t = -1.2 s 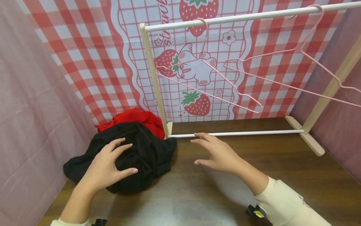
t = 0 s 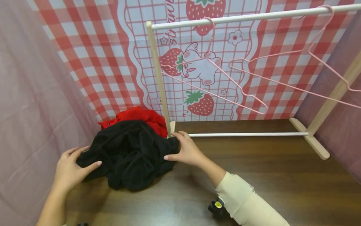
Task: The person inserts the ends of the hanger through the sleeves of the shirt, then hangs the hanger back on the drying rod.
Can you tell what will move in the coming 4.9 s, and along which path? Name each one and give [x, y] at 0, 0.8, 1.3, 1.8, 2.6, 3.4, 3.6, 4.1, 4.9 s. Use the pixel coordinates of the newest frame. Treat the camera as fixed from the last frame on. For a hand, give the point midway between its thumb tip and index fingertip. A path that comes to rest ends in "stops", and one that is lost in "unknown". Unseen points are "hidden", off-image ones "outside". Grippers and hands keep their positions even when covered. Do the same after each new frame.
black button-up shirt: [131, 154] [131, 155] [133, 153] [136, 155] [155, 159] [182, 161] [190, 160] [206, 157] [212, 155]
left hand: [100, 155] [108, 150] [112, 157] [109, 157] [127, 157] [156, 156] [163, 154] [177, 149] [186, 142]
right hand: [172, 144] [162, 147] [168, 150] [171, 149] [188, 148] [214, 146] [221, 144] [237, 141] [245, 138]

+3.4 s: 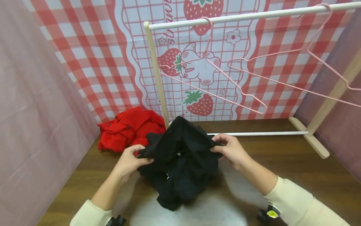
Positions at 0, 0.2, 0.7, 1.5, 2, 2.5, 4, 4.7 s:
black button-up shirt: [180, 162] [188, 160] [204, 158] [211, 155] [212, 155] [212, 156] [216, 152] [215, 158]
left hand: [155, 156] [162, 155] [176, 150] [185, 143] [184, 141] [180, 133] [175, 130] [174, 137]
right hand: [213, 147] [220, 144] [236, 141] [244, 138] [246, 141] [250, 138] [269, 112] [265, 136]

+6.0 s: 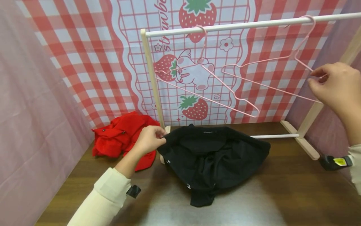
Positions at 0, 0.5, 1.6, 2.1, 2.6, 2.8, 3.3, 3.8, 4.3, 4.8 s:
pink wire hanger: [292, 76] [292, 76] [298, 74] [295, 85] [288, 101] [285, 106] [279, 118] [277, 130] [264, 138] [241, 147]
left hand: [170, 137] [170, 136] [170, 136] [171, 137] [172, 137] [172, 138] [173, 138] [173, 137] [174, 137] [177, 136]
right hand: [316, 78] [317, 72] [322, 73] [320, 84] [313, 98] [310, 105] [302, 118] [301, 130] [287, 137] [263, 149]

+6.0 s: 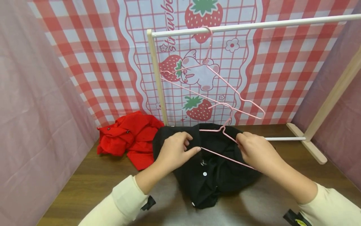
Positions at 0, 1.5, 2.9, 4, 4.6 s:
pink wire hanger: [220, 143] [208, 141] [201, 135] [201, 138] [201, 132]
left hand: [198, 144] [192, 134] [184, 127] [181, 128] [180, 131]
right hand: [242, 145] [254, 139] [256, 146] [272, 137] [241, 155]

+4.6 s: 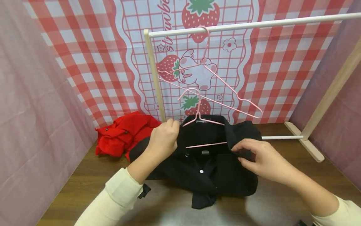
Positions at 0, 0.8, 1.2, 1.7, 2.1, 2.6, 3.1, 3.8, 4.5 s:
black button-up shirt: [203, 161] [203, 162] [203, 161] [203, 161] [206, 164] [207, 165] [207, 165] [215, 165] [232, 167]
pink wire hanger: [199, 132] [202, 133] [196, 133] [195, 132] [207, 140] [210, 140] [212, 140] [229, 142] [249, 142]
left hand: [178, 131] [183, 132] [179, 130] [179, 130] [187, 132] [187, 134] [186, 135] [201, 132] [187, 124]
right hand: [238, 154] [223, 152] [249, 135] [260, 134] [241, 142] [243, 140] [248, 144] [265, 149] [289, 151]

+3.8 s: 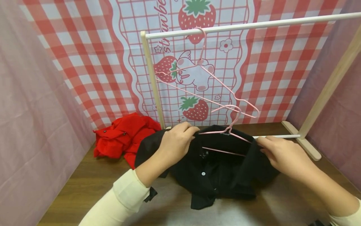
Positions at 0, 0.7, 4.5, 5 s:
black button-up shirt: [213, 164] [230, 166] hidden hidden
pink wire hanger: [227, 142] [247, 141] hidden hidden
left hand: [199, 133] [185, 125] [162, 101] [162, 102]
right hand: [262, 148] [286, 150] unknown

